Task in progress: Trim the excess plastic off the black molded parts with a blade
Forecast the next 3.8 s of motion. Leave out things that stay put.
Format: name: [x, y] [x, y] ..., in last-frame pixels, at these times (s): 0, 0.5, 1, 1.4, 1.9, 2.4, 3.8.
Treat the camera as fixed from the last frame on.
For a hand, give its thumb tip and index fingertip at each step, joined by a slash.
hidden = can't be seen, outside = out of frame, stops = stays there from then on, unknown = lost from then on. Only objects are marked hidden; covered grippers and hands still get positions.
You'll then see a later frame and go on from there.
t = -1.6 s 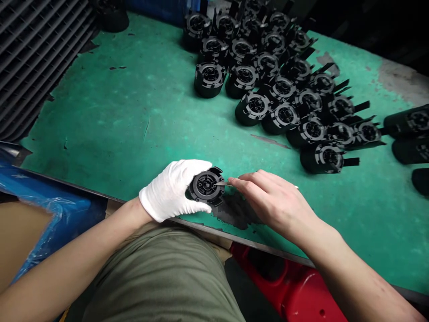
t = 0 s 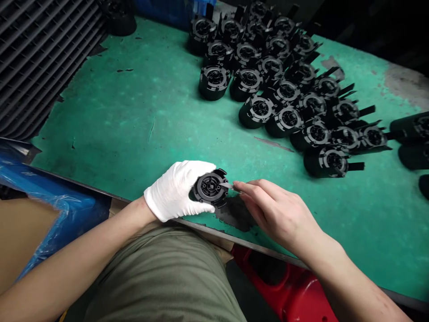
black round molded plastic part: [211, 187] [212, 186] [220, 187] stops
metal trimming knife: [231, 186] [222, 210] [232, 199] [233, 198] [234, 198] [235, 196] [229, 200]
left hand: [219, 212]/[219, 172] [212, 208]/[210, 170] [213, 212]/[216, 157] [222, 199]/[222, 169] [224, 197]/[220, 175] [223, 197]/[220, 176] [225, 203]/[219, 173]
right hand: [247, 198]/[238, 187] [232, 216]/[223, 205] [252, 216]/[238, 197] [251, 214]/[236, 197] [253, 216]/[237, 197] [255, 209]/[236, 195] [253, 209]/[234, 198]

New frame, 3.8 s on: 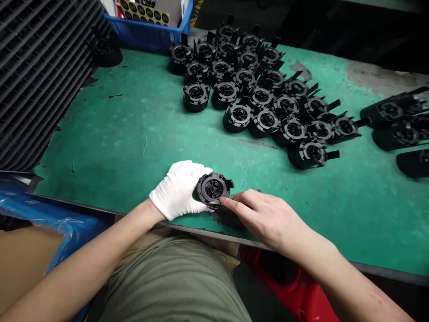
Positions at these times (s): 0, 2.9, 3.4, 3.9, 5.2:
black round molded plastic part: [213, 190] hidden hidden [215, 155] [211, 157]
metal trimming knife: [222, 201] hidden hidden hidden [232, 153]

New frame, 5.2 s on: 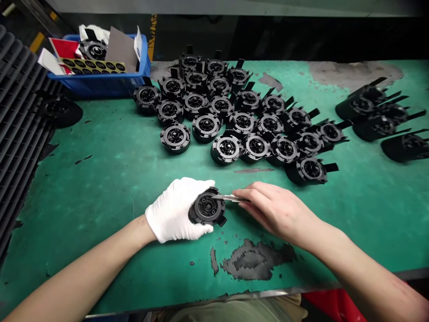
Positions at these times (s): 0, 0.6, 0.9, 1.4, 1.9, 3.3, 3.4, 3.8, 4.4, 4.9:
metal trimming knife: [230, 198] [225, 197] [225, 197] [226, 200] [225, 200] [225, 200] [226, 202] [226, 205] [229, 211] [229, 214]
right hand: [243, 204]/[236, 196] [238, 195]/[230, 191] [241, 196]/[230, 191] [248, 198]/[233, 194] [245, 199]/[232, 194] [248, 198]/[232, 196] [249, 200]/[233, 196] [253, 207]/[236, 200] [255, 219]/[237, 208] [253, 227]/[236, 213]

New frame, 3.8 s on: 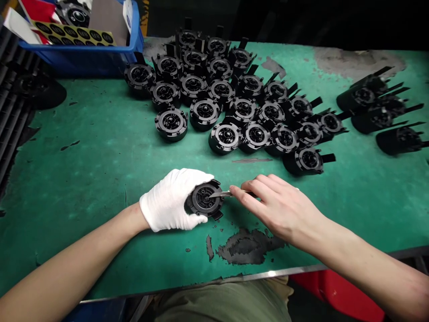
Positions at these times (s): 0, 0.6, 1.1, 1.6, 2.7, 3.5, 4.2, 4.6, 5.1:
metal trimming knife: [225, 193] [227, 200] [227, 203] [233, 199] [233, 194] [232, 196] [232, 199] [232, 202] [230, 208]
right hand: [251, 195]/[235, 188] [253, 207]/[235, 196] [251, 215]/[234, 202] [249, 217]/[239, 203] [250, 205]/[241, 193] [262, 208]/[242, 194] [261, 214]/[242, 199] [261, 218]/[242, 201] [258, 225]/[240, 206]

